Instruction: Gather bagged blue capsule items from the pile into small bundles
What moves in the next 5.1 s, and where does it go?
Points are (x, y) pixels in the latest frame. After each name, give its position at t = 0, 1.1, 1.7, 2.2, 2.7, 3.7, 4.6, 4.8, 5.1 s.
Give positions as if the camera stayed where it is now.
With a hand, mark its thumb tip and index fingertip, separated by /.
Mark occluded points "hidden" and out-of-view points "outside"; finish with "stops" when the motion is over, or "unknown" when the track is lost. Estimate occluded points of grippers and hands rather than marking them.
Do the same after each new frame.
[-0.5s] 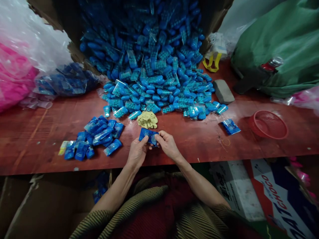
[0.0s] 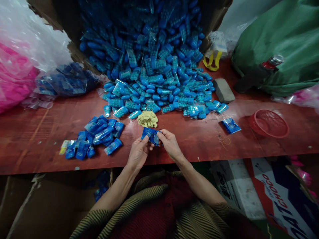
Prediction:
clear candy bottle with blue cap: hidden hidden hidden (168, 118) (168, 131) (164, 126) (170, 127) (166, 137) (162, 139)
left hand: (151, 136)/(152, 138) (151, 137)/(151, 138) (148, 135)/(148, 139) (143, 134)/(146, 138) (143, 133)/(146, 138) (152, 135)/(151, 141) (144, 135)/(145, 141) stops
right hand: (156, 133)/(157, 137) (156, 133)/(159, 140) (167, 109)/(164, 110) (169, 117)/(168, 109) (173, 132)/(174, 122) (165, 130)/(164, 124) (170, 132)/(170, 127) (166, 142)/(167, 135) (163, 145)/(163, 137)

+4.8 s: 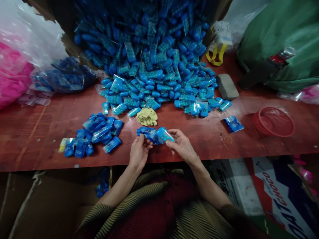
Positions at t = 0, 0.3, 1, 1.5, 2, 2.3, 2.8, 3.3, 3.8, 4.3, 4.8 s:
clear candy bottle with blue cap: (165, 136) (162, 138) (162, 140) (164, 140) (162, 141) (162, 142) (164, 143) (163, 144) (161, 144) (160, 142) (156, 144)
left hand: (144, 133)/(144, 138) (143, 133)/(143, 139) (144, 134)/(144, 139) (145, 138)/(146, 142) (144, 137)/(145, 141) (143, 137)/(144, 140) (144, 138)/(145, 141) (145, 140)/(146, 143) (145, 140)/(146, 142) (145, 138)/(146, 140) (153, 138)/(153, 137)
right hand: (166, 141)/(167, 134) (162, 144)/(163, 135) (166, 144)/(161, 134) (167, 144)/(162, 134) (164, 145)/(161, 135) (165, 145)/(161, 135) (167, 147)/(161, 137) (166, 148)/(160, 138) (165, 148)/(160, 137) (162, 147)/(159, 136) (156, 150)/(155, 138)

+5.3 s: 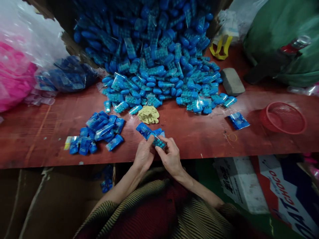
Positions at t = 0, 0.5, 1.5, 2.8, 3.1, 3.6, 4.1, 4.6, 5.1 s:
left hand: (154, 135)/(158, 136) (155, 136)/(159, 135) (148, 132)/(150, 136) (159, 139)/(160, 138) (151, 136)/(158, 137) (154, 138)/(158, 137) (162, 140)/(163, 139) (151, 137)/(157, 140) (156, 139)/(161, 142)

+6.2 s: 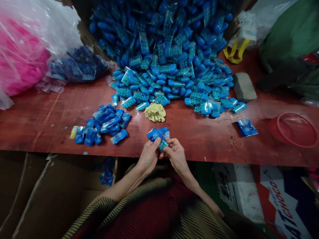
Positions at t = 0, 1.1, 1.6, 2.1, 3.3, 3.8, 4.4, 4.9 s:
blue printed plastic sleeve: (155, 136) (160, 144) (163, 150) (158, 146) hidden (109, 137) stops
clear candy bottle with blue cap: (161, 143) (162, 147) (163, 150) (158, 146) hidden (109, 137) stops
left hand: (162, 137)/(166, 142) (166, 144)/(166, 138) (167, 147)/(167, 143) (157, 140)/(159, 138) unknown
right hand: (162, 147)/(167, 144) (170, 143)/(165, 131) (167, 144)/(159, 141) (165, 145)/(162, 132) (158, 125)/(159, 117) (158, 109)/(157, 108) (167, 124)/(167, 118) (165, 134)/(163, 132)

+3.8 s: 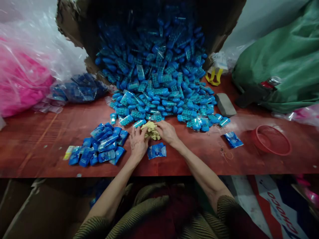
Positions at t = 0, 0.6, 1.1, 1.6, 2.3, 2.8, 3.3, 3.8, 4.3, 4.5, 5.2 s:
clear candy bottle with blue cap: hidden (168, 132) (171, 136) (171, 136) (171, 136) (171, 136) (171, 136) (171, 136) (171, 136) (171, 136) (175, 139)
left hand: (148, 137)/(147, 128) (148, 156)/(145, 147) (154, 156)/(149, 150) (156, 152)/(154, 154) (157, 153)/(156, 153) (156, 151)/(155, 152) (154, 154)/(154, 154) (154, 155)/(153, 156) (155, 155)/(155, 154) (153, 155)/(152, 157) (147, 153)/(149, 156)
right hand: (154, 127)/(153, 125) (163, 140)/(163, 134) (162, 150)/(160, 148) (162, 150)/(159, 144) (158, 149)/(159, 152) (156, 150)/(158, 154) (159, 149)/(160, 155) (157, 150)/(158, 142) (157, 148)/(154, 145) (158, 146)/(155, 144) (170, 136)/(175, 132)

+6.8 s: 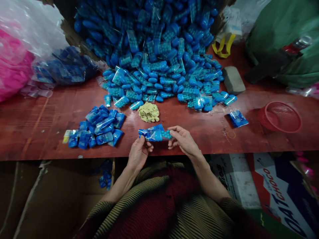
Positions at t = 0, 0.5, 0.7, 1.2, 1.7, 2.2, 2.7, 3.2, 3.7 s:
blue printed plastic sleeve: (148, 135) (147, 134) (146, 134) (146, 133) (147, 134) (146, 136) (147, 136) (150, 137) (156, 142)
clear candy bottle with blue cap: (162, 135) (163, 134) (162, 135) (163, 136) (161, 139) (160, 142) (162, 141) (172, 128) (177, 125)
left hand: (144, 135)/(146, 140) (144, 135)/(145, 138) (142, 134)/(144, 138) (142, 132)/(145, 137) (143, 133)/(145, 135) (142, 132)/(143, 135) (143, 135)/(144, 135) (147, 134)/(147, 136) (153, 132)/(157, 134)
right hand: (169, 131)/(168, 131) (169, 133)/(170, 132) (168, 134)/(170, 133) (166, 139)/(170, 137) (164, 142)/(169, 140) (165, 144)/(165, 139) (168, 140)/(167, 136) (176, 131)/(176, 126) (162, 134)/(161, 133)

